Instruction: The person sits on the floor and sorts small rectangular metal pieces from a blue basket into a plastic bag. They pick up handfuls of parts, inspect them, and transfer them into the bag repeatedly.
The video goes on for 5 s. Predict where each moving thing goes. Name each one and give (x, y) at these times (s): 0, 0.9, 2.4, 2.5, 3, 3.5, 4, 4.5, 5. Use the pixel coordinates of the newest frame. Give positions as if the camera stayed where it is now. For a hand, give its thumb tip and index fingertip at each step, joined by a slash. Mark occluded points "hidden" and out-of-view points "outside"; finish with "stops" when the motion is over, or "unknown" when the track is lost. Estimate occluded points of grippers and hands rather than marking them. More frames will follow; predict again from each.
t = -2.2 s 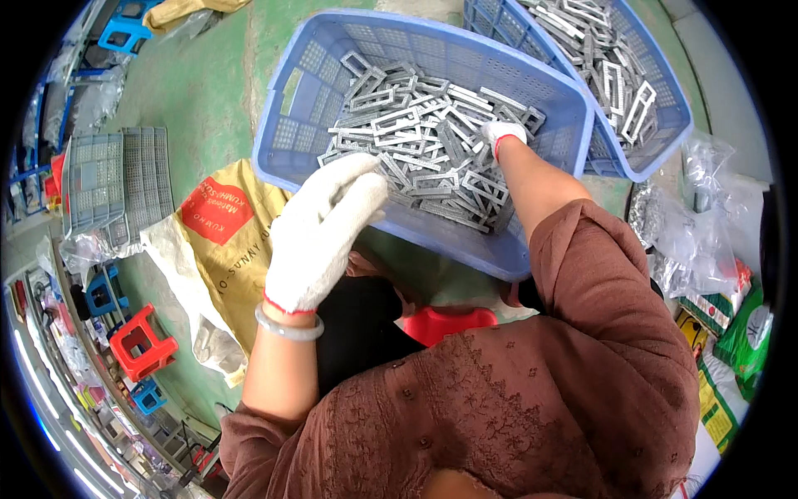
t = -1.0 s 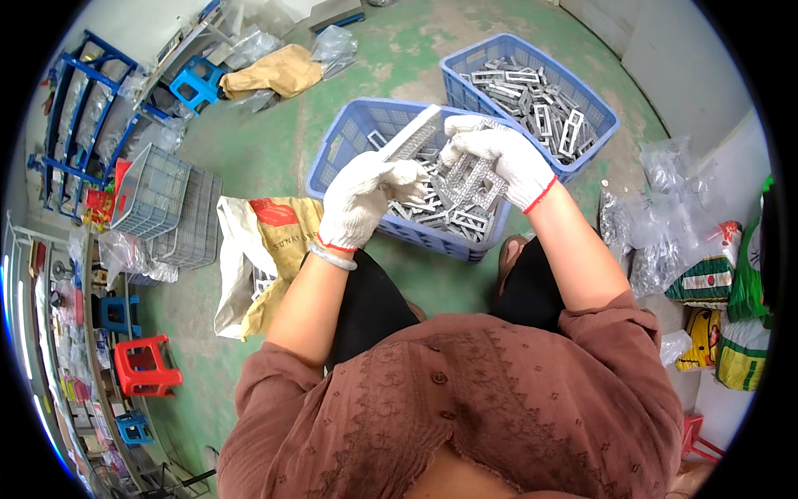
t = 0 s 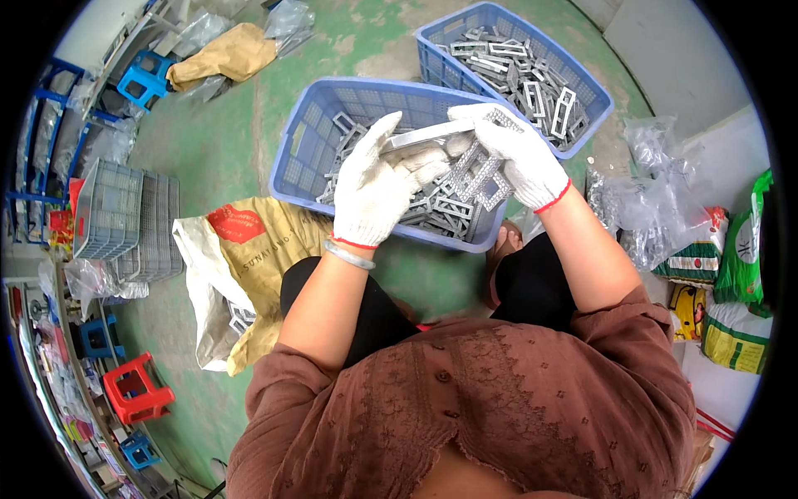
rectangular metal frame: (426, 133) (421, 147) (416, 147) (414, 148) (428, 140) (471, 142) (559, 148) (629, 248) (606, 235)
rectangular metal frame: (471, 170) (471, 183) (468, 199) (466, 202) (475, 203) (510, 203) (579, 227) (651, 315) (613, 321)
rectangular metal frame: (489, 186) (488, 196) (488, 217) (486, 220) (495, 220) (529, 221) (595, 251) hidden hidden
left hand: (373, 133)/(406, 117) (409, 161)/(402, 109) (373, 130)/(392, 126) (371, 128)/(393, 130) (382, 132)/(398, 123) (423, 138)/(434, 112) (522, 130)/(529, 98) (641, 228)/(634, 226) (616, 232)/(606, 230)
right hand: (475, 125)/(455, 117) (470, 140)/(453, 124) (458, 139)/(434, 152) (457, 144)/(433, 149) (472, 163)/(453, 143) (517, 157)/(491, 121) (608, 185)/(566, 127) (676, 292)/(671, 278) (633, 302)/(629, 291)

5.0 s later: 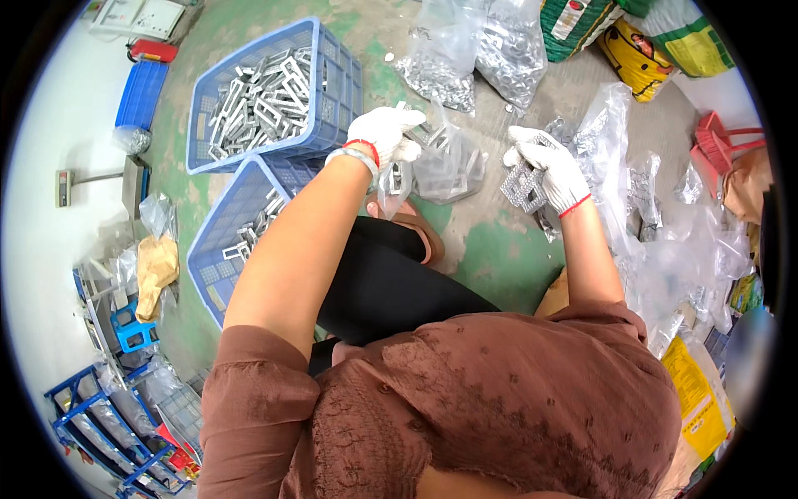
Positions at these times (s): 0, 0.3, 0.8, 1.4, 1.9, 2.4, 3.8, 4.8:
rectangular metal frame: (524, 185) (533, 183) (513, 166) (277, 169) (205, 297) (224, 311) (222, 302) (229, 329)
rectangular metal frame: hidden hidden hidden hidden (227, 296) (250, 303) (253, 300) (231, 303)
left hand: (419, 114)/(418, 120) (446, 140)/(440, 150) (448, 164)/(436, 165) (301, 210)/(275, 133) (211, 323)/(201, 295) (212, 326)/(191, 310) (226, 315)/(203, 302) (192, 327)/(202, 301)
right hand: (524, 144)/(512, 134) (534, 145)/(524, 135) (527, 127)/(508, 123) (278, 101)/(259, 101) (154, 239)/(182, 260) (188, 277)/(210, 281) (197, 275)/(218, 283) (194, 277)/(196, 282)

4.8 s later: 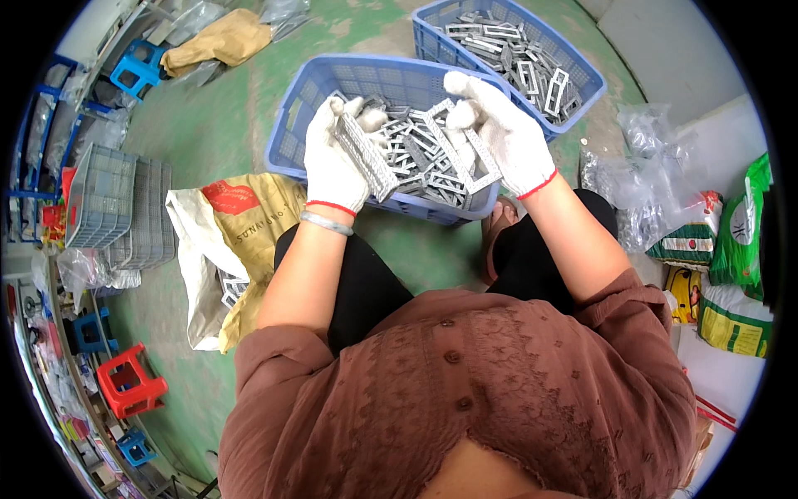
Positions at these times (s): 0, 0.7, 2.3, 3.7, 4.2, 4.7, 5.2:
rectangular metal frame: (365, 153) (394, 183) (421, 175) hidden hidden hidden hidden
rectangular metal frame: (461, 147) (424, 132) (409, 116) hidden hidden hidden hidden
left hand: (337, 101)/(371, 100) (384, 113)/(404, 119) (385, 122)/(390, 111) (184, 244)/(171, 228) (285, 112)/(288, 107) (304, 118)/(300, 112) (299, 114)/(301, 112)
right hand: (480, 91)/(450, 89) (436, 175)/(429, 101) (434, 147)/(421, 120) (427, 159)/(424, 136) (390, 163)/(370, 151) (391, 164)/(372, 152) (383, 160)/(376, 129)

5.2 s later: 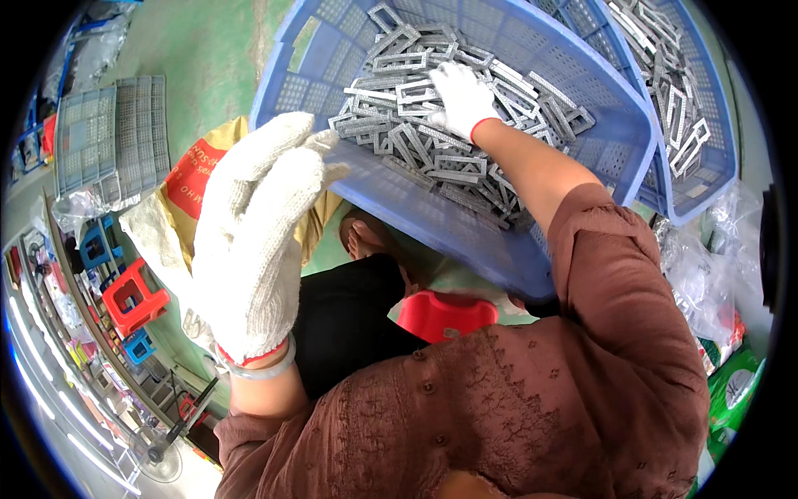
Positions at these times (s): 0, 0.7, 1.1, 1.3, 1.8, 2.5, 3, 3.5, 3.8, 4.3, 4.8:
rectangular metal frame: hidden hidden hidden hidden hidden hidden (423, 102) (435, 112) (411, 92) (388, 117) (440, 266)
rectangular metal frame: hidden hidden hidden hidden hidden (480, 57) (579, 104) (572, 122) (576, 106) (661, 88) hidden
bunch of metal frames: hidden hidden hidden hidden hidden (489, 115) (532, 159) (527, 145) (534, 143) (594, 150) (687, 223)
left hand: (268, 168)/(283, 123) (299, 174)/(297, 126) (296, 171)/(297, 127) (306, 177)/(302, 131) (302, 181)/(306, 139) (314, 163)/(324, 126) (473, 117)/(492, 112) (479, 112)/(459, 113) (433, 88)/(439, 86) (361, 122)/(419, 86) (452, 334)/(521, 115)
right hand: (436, 118)/(436, 72) (434, 132)/(438, 110) (435, 128)/(432, 120) (436, 132)/(430, 120) (440, 129)/(436, 115) (491, 93)/(476, 70) (554, 130)/(527, 104) (556, 126)/(539, 106) (561, 110)/(525, 105) (643, 114)/(605, 86) (747, 197)/(712, 137)

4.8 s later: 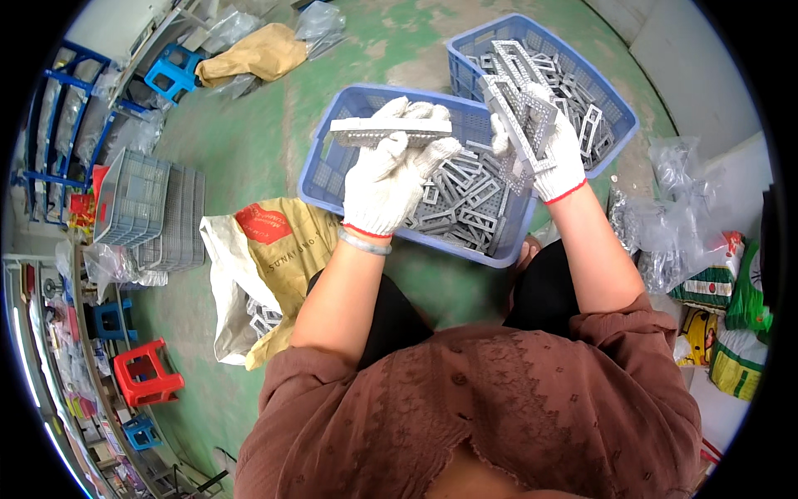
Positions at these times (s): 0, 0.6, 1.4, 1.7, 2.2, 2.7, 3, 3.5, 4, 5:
rectangular metal frame: (390, 130) (388, 139) (386, 134) (384, 133) (401, 146) (360, 157) (240, 239) hidden hidden hidden
rectangular metal frame: (516, 66) (496, 70) (485, 79) (485, 79) (488, 81) (480, 79) (475, 85) (465, 85) (476, 87) (423, 129)
bunch of metal frames: (519, 127) (504, 138) (491, 144) (491, 144) (500, 143) (498, 137) (500, 138) (482, 152) (474, 163) (484, 213)
left hand: (395, 136)/(398, 102) (397, 150)/(392, 101) (392, 146)/(392, 104) (389, 136)/(393, 108) (363, 120)/(395, 114) (358, 128)/(360, 127) (258, 225)/(232, 209) (221, 268)/(199, 264) (440, 149)/(400, 128) (389, 154)/(397, 88)
right hand: (535, 88)/(498, 86) (520, 95)/(486, 97) (503, 105)/(472, 103) (504, 105)/(471, 106) (510, 103)/(475, 108) (508, 97)/(475, 101) (509, 99)/(470, 98) (484, 116)/(449, 115) (479, 132)/(459, 108) (479, 192)/(424, 147)

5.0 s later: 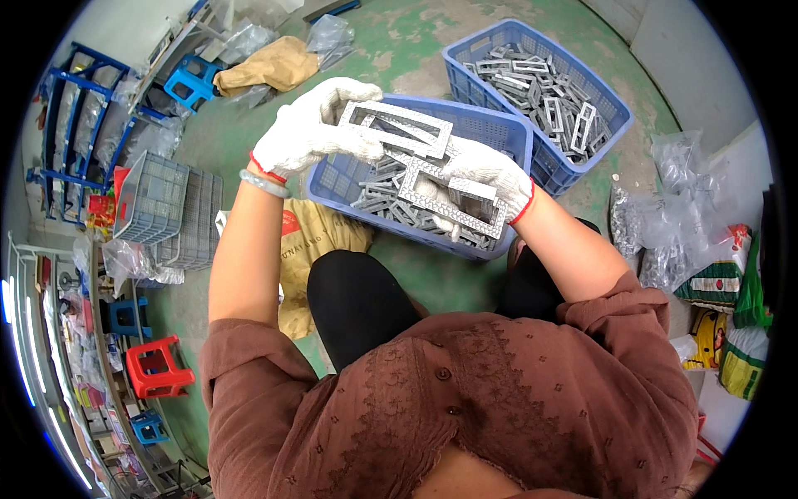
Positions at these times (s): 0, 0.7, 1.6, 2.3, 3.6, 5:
rectangular metal frame: (395, 127) (373, 111) (386, 149) (392, 136) (429, 161) (476, 243)
bunch of metal frames: (453, 197) (452, 191) (453, 191) (452, 181) (516, 178) (529, 168)
left hand: (366, 149)/(374, 95) (315, 99)/(341, 106) (294, 104)/(355, 127) (328, 149)/(359, 128) (395, 181)/(409, 169) (469, 245)/(435, 224)
right hand: (442, 177)/(400, 144) (445, 162)/(407, 145) (440, 161)/(406, 138) (442, 157)/(412, 136) (522, 150)/(493, 150) (533, 136)/(506, 128)

